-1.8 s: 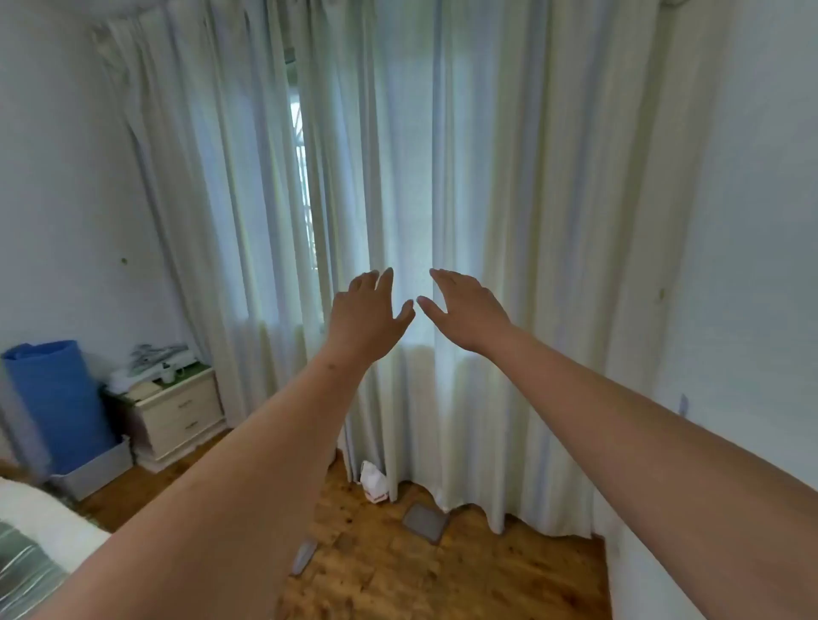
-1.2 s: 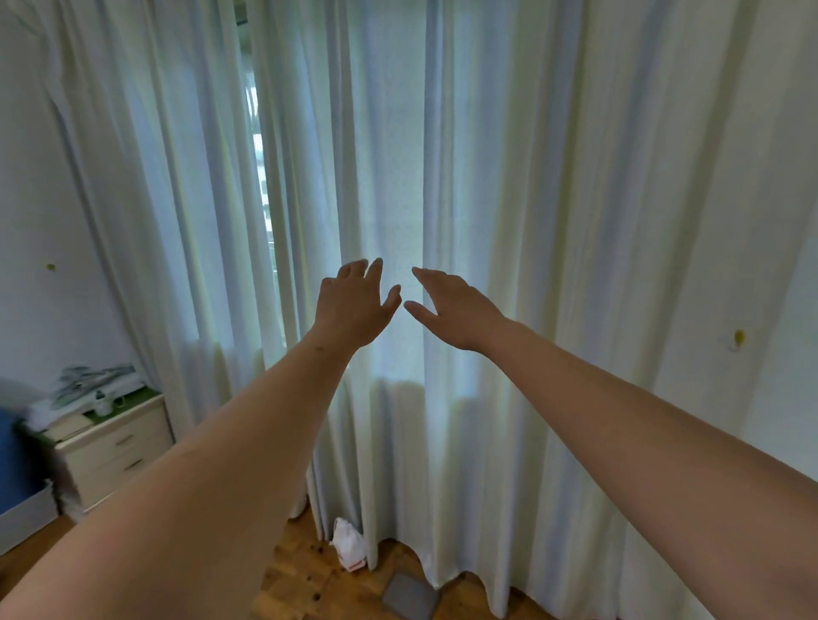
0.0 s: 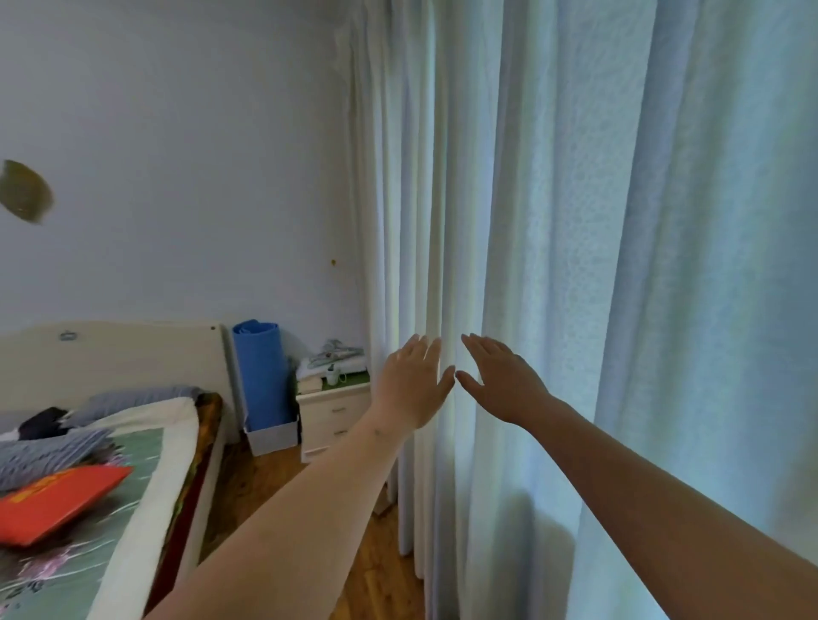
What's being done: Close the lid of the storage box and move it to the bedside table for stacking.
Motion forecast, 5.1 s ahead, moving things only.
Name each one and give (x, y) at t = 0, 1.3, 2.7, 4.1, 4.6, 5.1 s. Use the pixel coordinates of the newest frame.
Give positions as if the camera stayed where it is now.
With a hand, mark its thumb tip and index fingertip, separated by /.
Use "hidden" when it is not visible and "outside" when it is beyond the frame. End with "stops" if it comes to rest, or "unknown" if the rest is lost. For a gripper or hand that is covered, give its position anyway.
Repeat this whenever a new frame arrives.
left hand: (452, 365)/(436, 334) outside outside outside outside unknown
right hand: (457, 369)/(465, 331) outside/(461, 616) outside outside outside outside

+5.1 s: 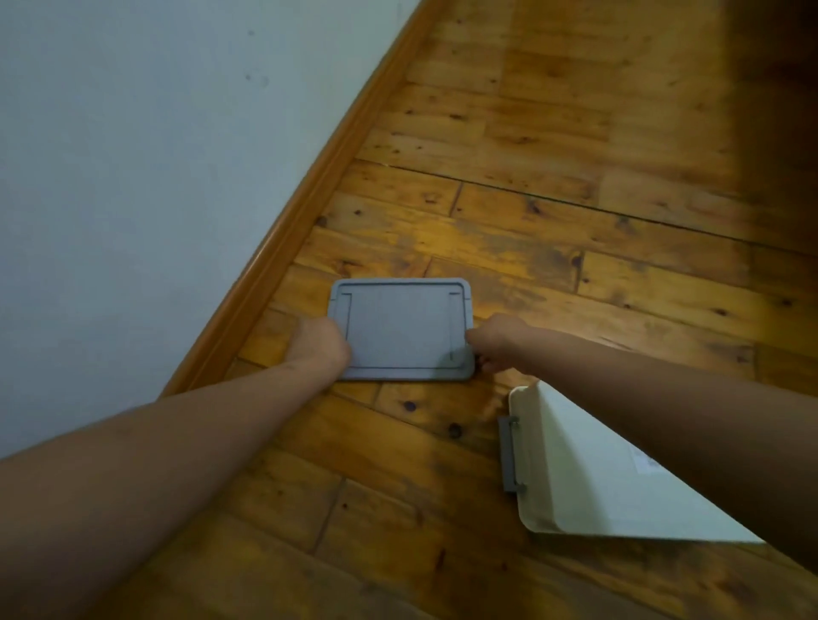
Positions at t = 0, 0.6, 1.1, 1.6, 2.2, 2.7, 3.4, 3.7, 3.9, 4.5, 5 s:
gray plastic box lid: (401, 329) (426, 341) (426, 341) (426, 341) (426, 341) (402, 331) (597, 314) (712, 444) (700, 456) (674, 440) (681, 436)
white plastic storage box: (613, 470) (641, 462) (626, 337) (602, 399) (602, 409) stops
left hand: (334, 339)/(324, 343) (574, 368)/(571, 404) (570, 310)/(547, 301) (492, 424)/(496, 418) (410, 315)/(406, 310) (378, 318)/(338, 311) (460, 246)/(449, 256) (536, 342)/(527, 340) (526, 356)/(518, 353) (519, 362)/(502, 351) (638, 456)/(665, 396)
right hand: (473, 342)/(471, 347) (671, 350)/(703, 392) (728, 338)/(725, 334) (753, 444)/(714, 455) (626, 282)/(623, 264) (436, 328)/(454, 314) (653, 282)/(661, 306) (744, 407)/(747, 407) (728, 417)/(733, 402) (700, 384)/(706, 406) (703, 383)/(682, 405)

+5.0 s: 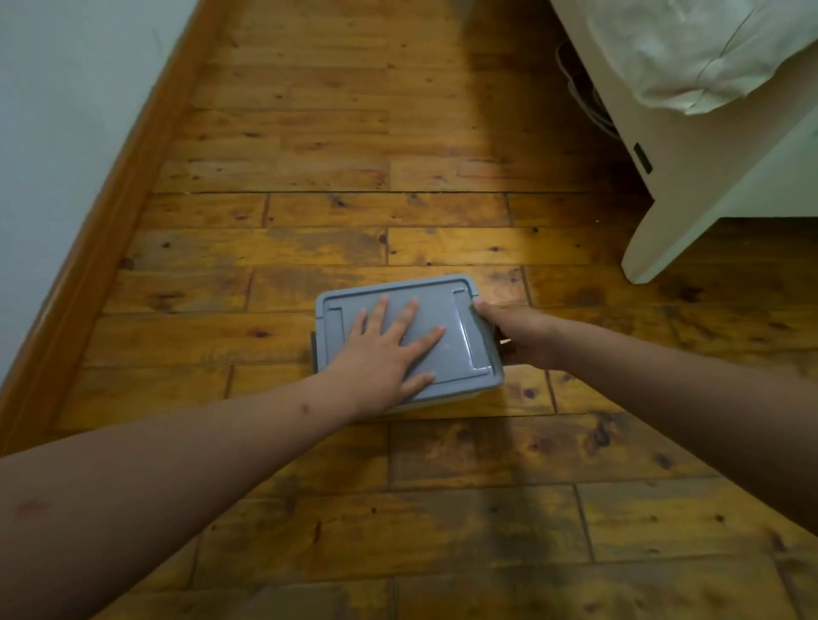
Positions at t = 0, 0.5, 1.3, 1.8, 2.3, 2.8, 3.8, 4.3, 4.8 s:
gray plastic box lid: (406, 339) (400, 339) (388, 342) (384, 337) (386, 336) (408, 332) hidden hidden hidden
left hand: (434, 373)/(443, 321) (433, 371)/(441, 319) (287, 342)/(309, 358) (298, 334)/(324, 349) (329, 332)/(341, 349) (344, 319)/(359, 346) unknown
right hand: (468, 303)/(469, 325) (481, 329)/(481, 342) (336, 348)/(332, 296) (335, 345)/(333, 295) (338, 343)/(336, 290) (464, 302)/(465, 296) unknown

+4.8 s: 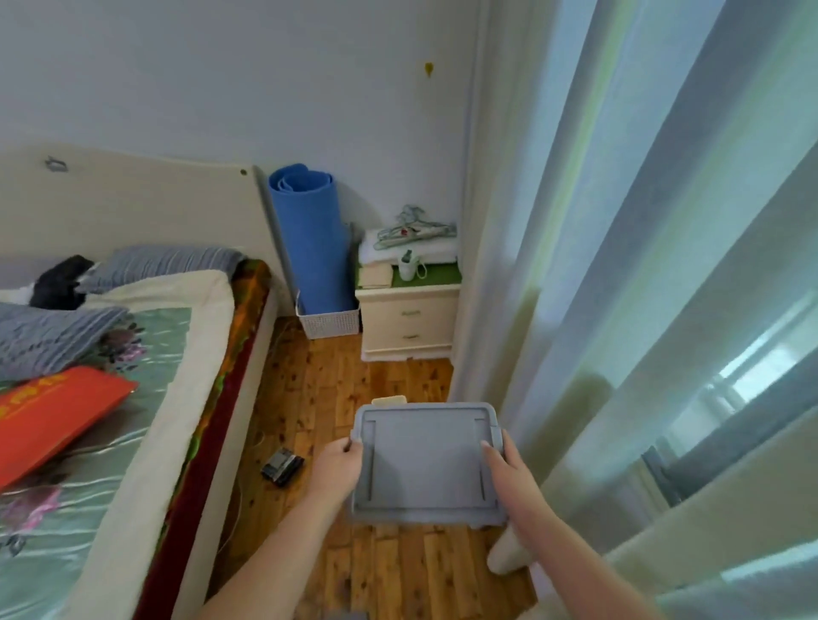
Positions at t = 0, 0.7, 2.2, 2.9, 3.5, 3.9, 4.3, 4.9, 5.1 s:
gray plastic box lid: (427, 461) (437, 266) (430, 355) (438, 350) (442, 358) stops
white plastic storage box: (389, 401) (389, 401) (389, 401) (389, 401) (400, 389) (408, 351) (433, 344) (443, 347) (443, 348)
left hand: (358, 435)/(367, 460) (403, 290)/(397, 298) (415, 363)/(414, 363) (411, 365)/(411, 367) (394, 375)/(395, 379) (392, 340)/(392, 347) (409, 345)/(410, 348) (429, 351)/(432, 352) (429, 353)/(428, 348)
right hand: (485, 440)/(496, 426) (469, 277)/(467, 287) (443, 361)/(449, 354) (423, 365)/(422, 364) (395, 385)/(394, 386) (419, 341)/(419, 342) (455, 343)/(457, 343) (466, 347)/(465, 342) (464, 348)/(464, 340)

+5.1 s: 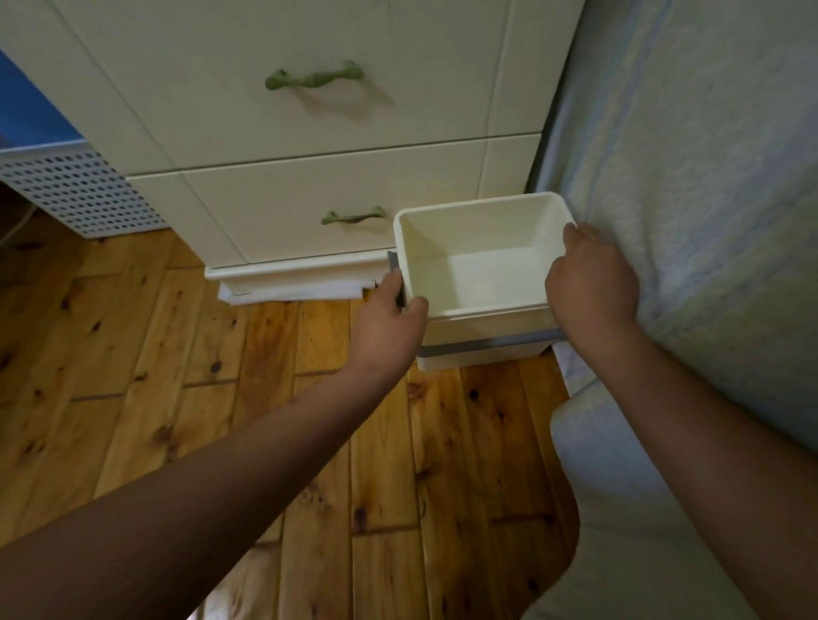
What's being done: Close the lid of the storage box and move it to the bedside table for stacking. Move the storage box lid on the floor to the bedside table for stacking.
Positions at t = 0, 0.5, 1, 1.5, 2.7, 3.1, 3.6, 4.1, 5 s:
left hand: (415, 290)/(415, 267) (422, 295)/(415, 314) (415, 275)/(338, 254) unknown
right hand: (573, 258)/(573, 224) (566, 262)/(572, 228) (493, 254)/(517, 211) unknown

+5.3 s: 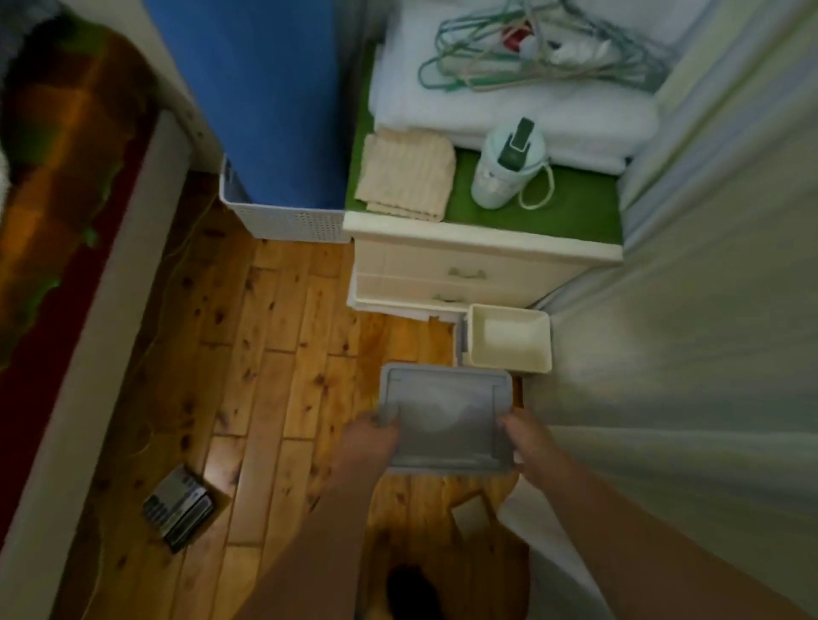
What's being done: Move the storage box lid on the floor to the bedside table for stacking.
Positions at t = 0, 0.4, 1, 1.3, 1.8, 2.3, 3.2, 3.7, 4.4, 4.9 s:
gray plastic box lid: (446, 418) (488, 362) (508, 336) stops
left hand: (395, 414)/(382, 418) (453, 353)/(438, 364) (487, 337)/(474, 339) (483, 339)/(475, 343) (486, 352)/(499, 313) (484, 334)/(473, 296) (468, 333)/(468, 338) (472, 339)/(464, 338) (476, 335)/(466, 336) (474, 322)/(468, 327)
right hand: (495, 417)/(492, 416) (527, 357)/(526, 364) (536, 338)/(542, 339) (528, 337)/(550, 332) (503, 347)/(538, 320) (507, 343)/(527, 310) (484, 343)/(487, 309) (476, 340)/(486, 309) (461, 341)/(483, 313) (460, 343)/(483, 314)

